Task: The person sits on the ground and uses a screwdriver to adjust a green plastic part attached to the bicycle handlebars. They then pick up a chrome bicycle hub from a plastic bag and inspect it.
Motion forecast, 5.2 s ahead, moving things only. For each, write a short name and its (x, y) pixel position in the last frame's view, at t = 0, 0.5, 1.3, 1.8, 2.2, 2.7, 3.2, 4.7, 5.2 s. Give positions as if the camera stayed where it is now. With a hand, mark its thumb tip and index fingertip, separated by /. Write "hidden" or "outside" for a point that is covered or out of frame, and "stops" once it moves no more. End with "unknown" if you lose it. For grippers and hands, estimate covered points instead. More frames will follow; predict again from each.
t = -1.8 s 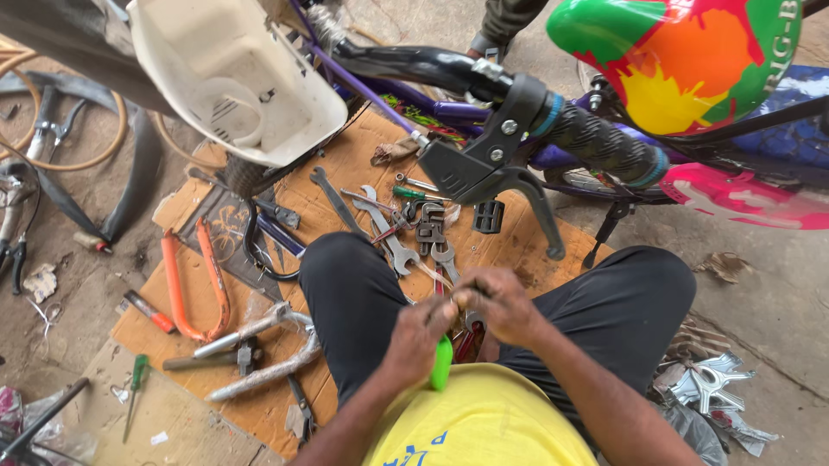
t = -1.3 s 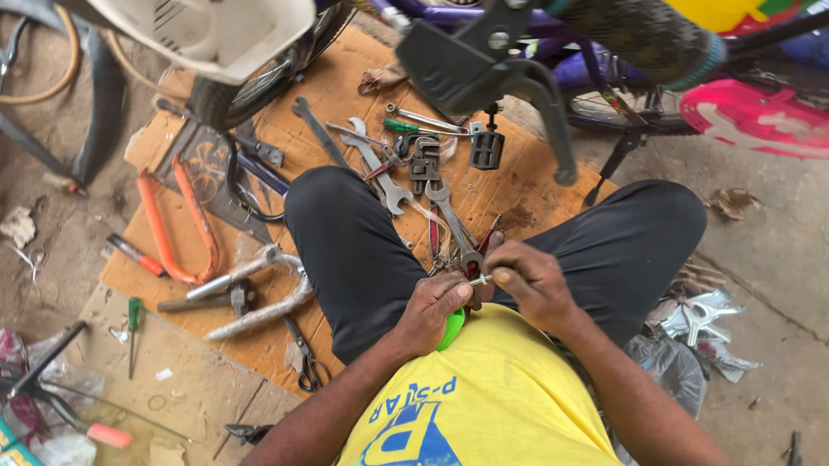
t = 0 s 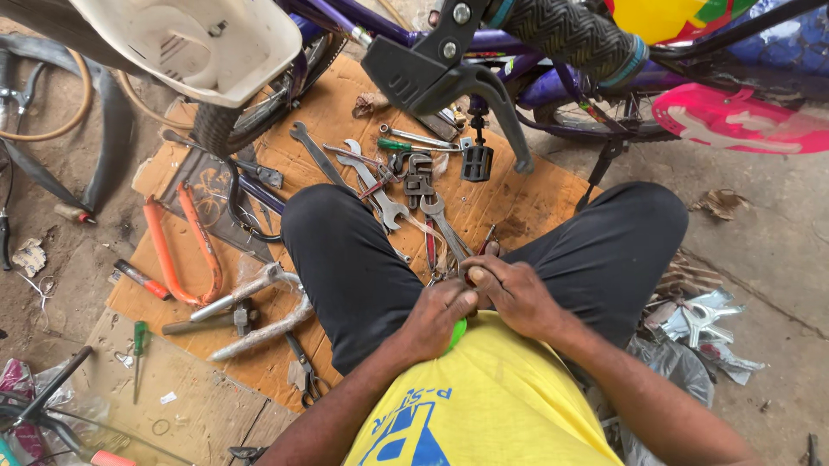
green-framed bicycle mirror: (457, 333) (450, 334) (444, 326) (439, 318) (448, 309) (451, 312) (450, 307) (333, 178) (311, 200)
left hand: (472, 297)/(469, 306) (464, 293)/(464, 303) (454, 290)/(458, 289) (443, 279)/(454, 276) (447, 278)/(451, 272) (456, 282)/(457, 284) (457, 281)/(456, 283) (369, 173)/(308, 78) (344, 201)/(302, 134)
right hand: (477, 279)/(470, 269) (470, 277)/(461, 262) (454, 277)/(447, 259) (465, 283)/(449, 262) (483, 308)/(441, 247) (486, 277)/(452, 250) (485, 243)/(464, 230) outside outside

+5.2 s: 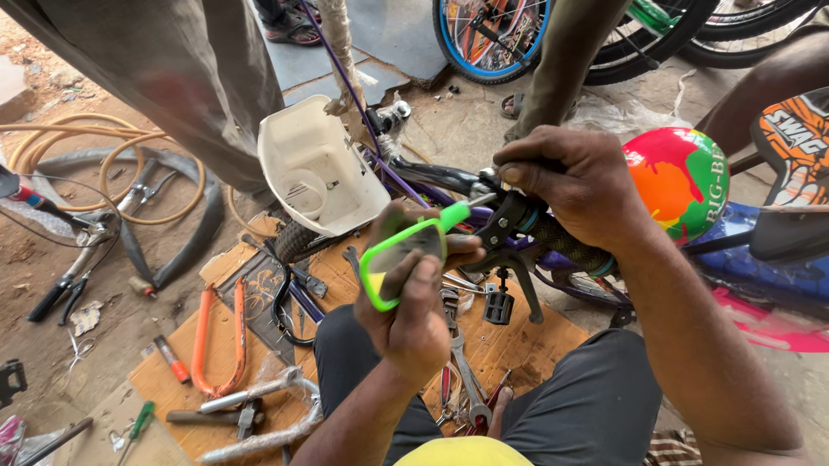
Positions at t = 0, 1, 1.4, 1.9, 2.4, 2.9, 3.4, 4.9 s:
green-framed bicycle mirror: (403, 263) (387, 257) (414, 267) (425, 253) (438, 259) (447, 270) (464, 262) (441, 213)
left hand: (421, 268)/(411, 226) (398, 258)/(378, 209) (426, 268)/(409, 235) (438, 248)/(409, 205) (457, 250)/(447, 208) (459, 266)/(445, 216) (476, 264)/(468, 209) (483, 216)/(449, 145)
right hand: (509, 172)/(501, 158) (489, 185)/(467, 157) (492, 178)/(476, 154) (485, 180)/(470, 159) (485, 179)/(471, 159) (480, 183)/(468, 163) (483, 181)/(469, 161) (498, 174)/(485, 161)

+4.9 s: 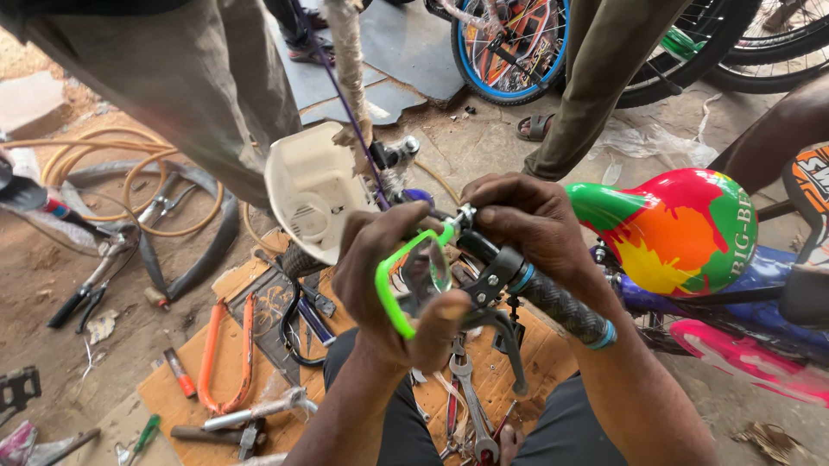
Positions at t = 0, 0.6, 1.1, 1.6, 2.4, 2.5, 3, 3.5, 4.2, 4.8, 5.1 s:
green-framed bicycle mirror: (414, 280) (362, 262) (359, 257) (370, 255) (375, 323) (373, 323) (455, 356) (440, 341) (423, 329) (434, 296) (434, 297)
purple children's bicycle with white basket: (544, 278) (543, 240) (507, 254) (520, 275) (543, 296) (538, 298) (531, 285) (543, 291) (539, 290) (565, 276) (564, 277)
left hand: (458, 286)/(425, 205) (352, 235)/(354, 205) (407, 234)/(377, 211) (422, 230)/(395, 220) (432, 295)/(386, 262) (435, 289)/(383, 259) (486, 316)/(445, 285) (492, 309)/(443, 286) (466, 291)/(439, 279) (494, 262)/(448, 245) (512, 261)/(462, 238)
right hand: (488, 215)/(476, 201) (465, 221)/(453, 227) (460, 218)/(447, 207) (464, 203)/(446, 219) (470, 260)/(452, 267) (476, 228)/(449, 256) (491, 263)/(474, 245) (508, 253)/(491, 246) (488, 249)/(483, 253) (511, 216)/(498, 226) (481, 220)/(477, 220)

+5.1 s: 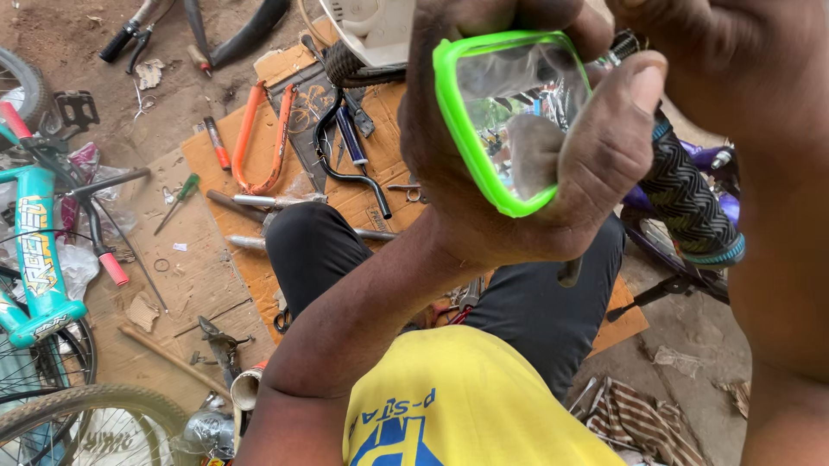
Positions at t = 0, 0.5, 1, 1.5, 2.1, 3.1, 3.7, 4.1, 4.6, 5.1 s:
green-framed bicycle mirror: (513, 119) (535, 140) (622, 139) (551, 146) (684, 36) stops
purple children's bicycle with white basket: (686, 168) (711, 177) (711, 182) (710, 175) (726, 174) outside outside outside outside outside
metal socket wrench: hidden hidden hidden hidden hidden hidden hidden (464, 270) (770, 211) outside
left hand: (665, 99)/(609, 27) (674, 130)/(615, 46) (753, 105)/outside (692, 125)/(665, 50) (713, 123)/(762, 3) (622, 199)/(632, 149) (518, 141)/(514, 125) (638, 90)/outside (731, 76)/outside outside
right hand: (624, 37)/(613, 39) (640, 22)/(637, 36) (710, 19)/(669, 52) (704, 42)/(683, 46) (764, 131)/(747, 89) (685, 301)/(665, 285) (461, 273)/(463, 268) (477, 272)/(476, 269) (754, 236)/(747, 218) outside

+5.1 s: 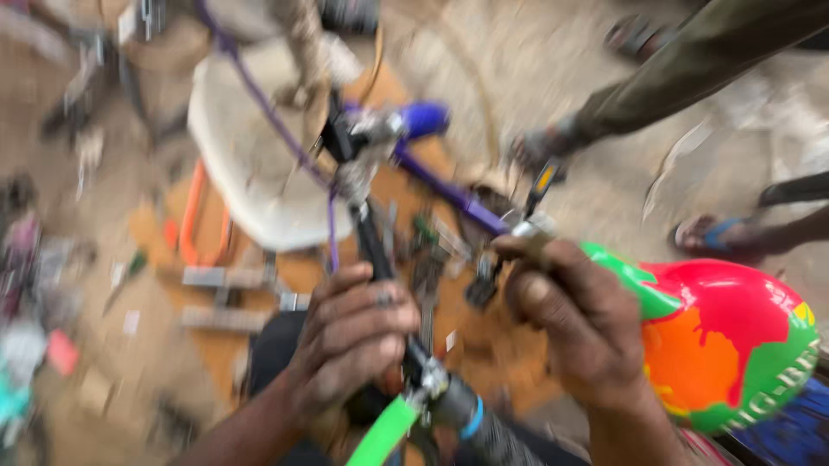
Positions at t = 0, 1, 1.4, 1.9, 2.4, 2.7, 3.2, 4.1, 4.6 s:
green-framed bicycle mirror: (381, 438) (306, 329) (335, 325) (308, 332) (320, 308) (328, 323) (338, 297) (303, 293) (307, 306)
metal socket wrench: (522, 243) hidden (501, 92) (453, 87) hidden outside (447, 53) (458, 175) outside
left hand: (413, 383)/(397, 343) (272, 123)/(342, 222) (318, 146)/(380, 211) (262, 90)/(363, 158) (306, 135)/(366, 190) (309, 126)/(362, 197) (312, 101)/(376, 167) (284, 84)/(342, 143) (278, 114)/(358, 186)

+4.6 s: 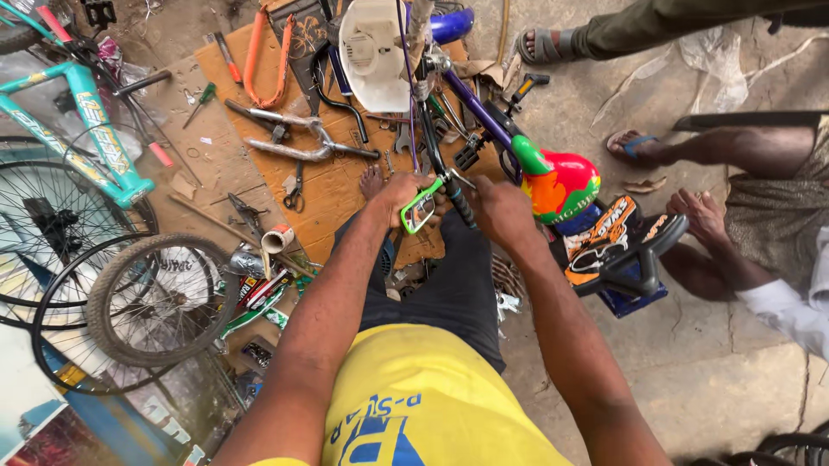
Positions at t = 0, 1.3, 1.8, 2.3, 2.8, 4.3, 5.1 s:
green-framed bicycle mirror: (418, 211) (440, 204) (436, 204) (440, 205) (437, 211) (446, 203) (445, 202)
metal socket wrench: (464, 181) (485, 209) (486, 186) (478, 173) (502, 190) (473, 171) (479, 179)
left hand: (431, 176)/(442, 192) (458, 173)/(464, 193) (453, 172)/(456, 189) (450, 170)/(454, 188) (449, 174)/(452, 193) (455, 173)/(457, 192) (456, 171)/(456, 187)
right hand: (467, 191)/(481, 191) (493, 217)/(495, 211) (489, 199)/(495, 195) (484, 180)/(488, 176) (496, 195)/(494, 196) (484, 173)/(484, 175) (481, 183)/(491, 187)

